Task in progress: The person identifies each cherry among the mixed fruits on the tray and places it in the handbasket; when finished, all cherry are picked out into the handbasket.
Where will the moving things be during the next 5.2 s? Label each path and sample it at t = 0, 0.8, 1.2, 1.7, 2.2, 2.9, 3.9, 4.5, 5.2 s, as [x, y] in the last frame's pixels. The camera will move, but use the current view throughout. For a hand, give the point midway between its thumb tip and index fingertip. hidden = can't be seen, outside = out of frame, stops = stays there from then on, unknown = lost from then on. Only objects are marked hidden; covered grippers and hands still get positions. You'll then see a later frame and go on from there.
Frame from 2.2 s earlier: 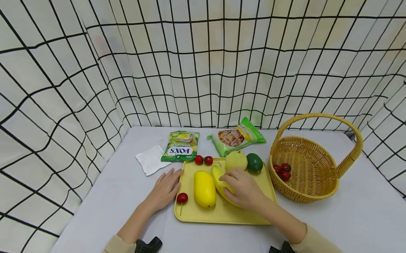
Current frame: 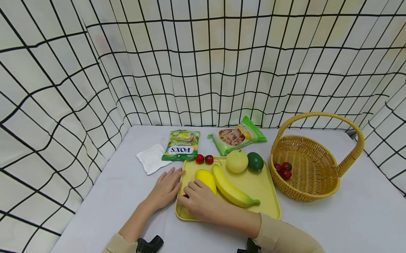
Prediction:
dark red cherry: [185, 197] [188, 195] [190, 193] [198, 189] [212, 182] [231, 183] [264, 172] [280, 166] [293, 166]
right hand: [176, 202] [177, 201] [180, 197] [191, 189] [206, 182] [224, 184] [257, 172] [272, 167] [282, 165]

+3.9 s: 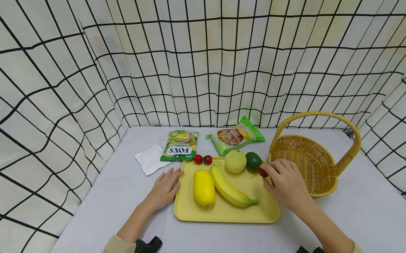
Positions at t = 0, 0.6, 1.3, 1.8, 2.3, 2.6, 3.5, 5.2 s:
dark red cherry: [263, 172] [278, 166] [291, 165] [293, 167] [294, 168] [293, 169] [293, 170] hidden
right hand: [256, 172] [270, 166] [280, 165] [283, 167] [282, 168] [282, 169] [282, 170] [260, 162]

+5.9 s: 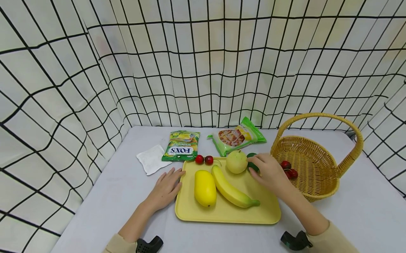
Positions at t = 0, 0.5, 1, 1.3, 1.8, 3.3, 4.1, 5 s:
right hand: [240, 165] [224, 167] [211, 165] [206, 164] [202, 161] [199, 161] [200, 158] [205, 156]

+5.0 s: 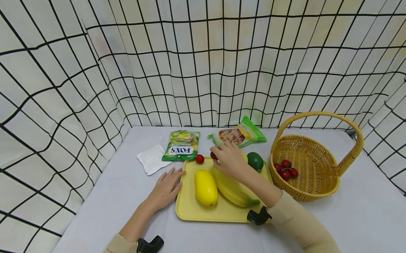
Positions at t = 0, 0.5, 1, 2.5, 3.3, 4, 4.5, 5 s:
dark red cherry: [214, 155] [221, 158] [231, 159] [268, 163] [278, 161] [289, 162] [295, 166] [296, 168]
right hand: [205, 155] [212, 157] [222, 159] [258, 161] [268, 162] [278, 161] [283, 166] [282, 171]

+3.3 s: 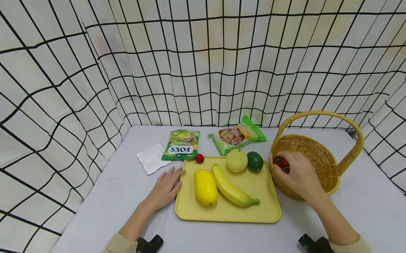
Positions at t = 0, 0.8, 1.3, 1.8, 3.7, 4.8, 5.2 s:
dark red cherry: [278, 161] [289, 161] [295, 165] [296, 168] [294, 168] hidden hidden
right hand: [268, 161] [278, 161] [283, 166] [282, 171] [281, 173] [271, 164] [256, 165]

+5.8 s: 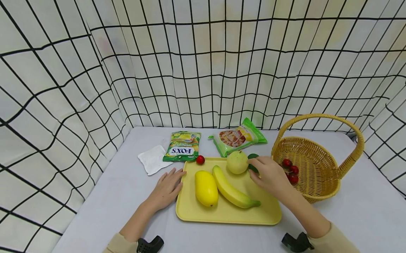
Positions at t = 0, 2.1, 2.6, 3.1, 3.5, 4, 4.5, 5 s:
right hand: [240, 167] [199, 159] [195, 158] [193, 160] [194, 163] [195, 162] stops

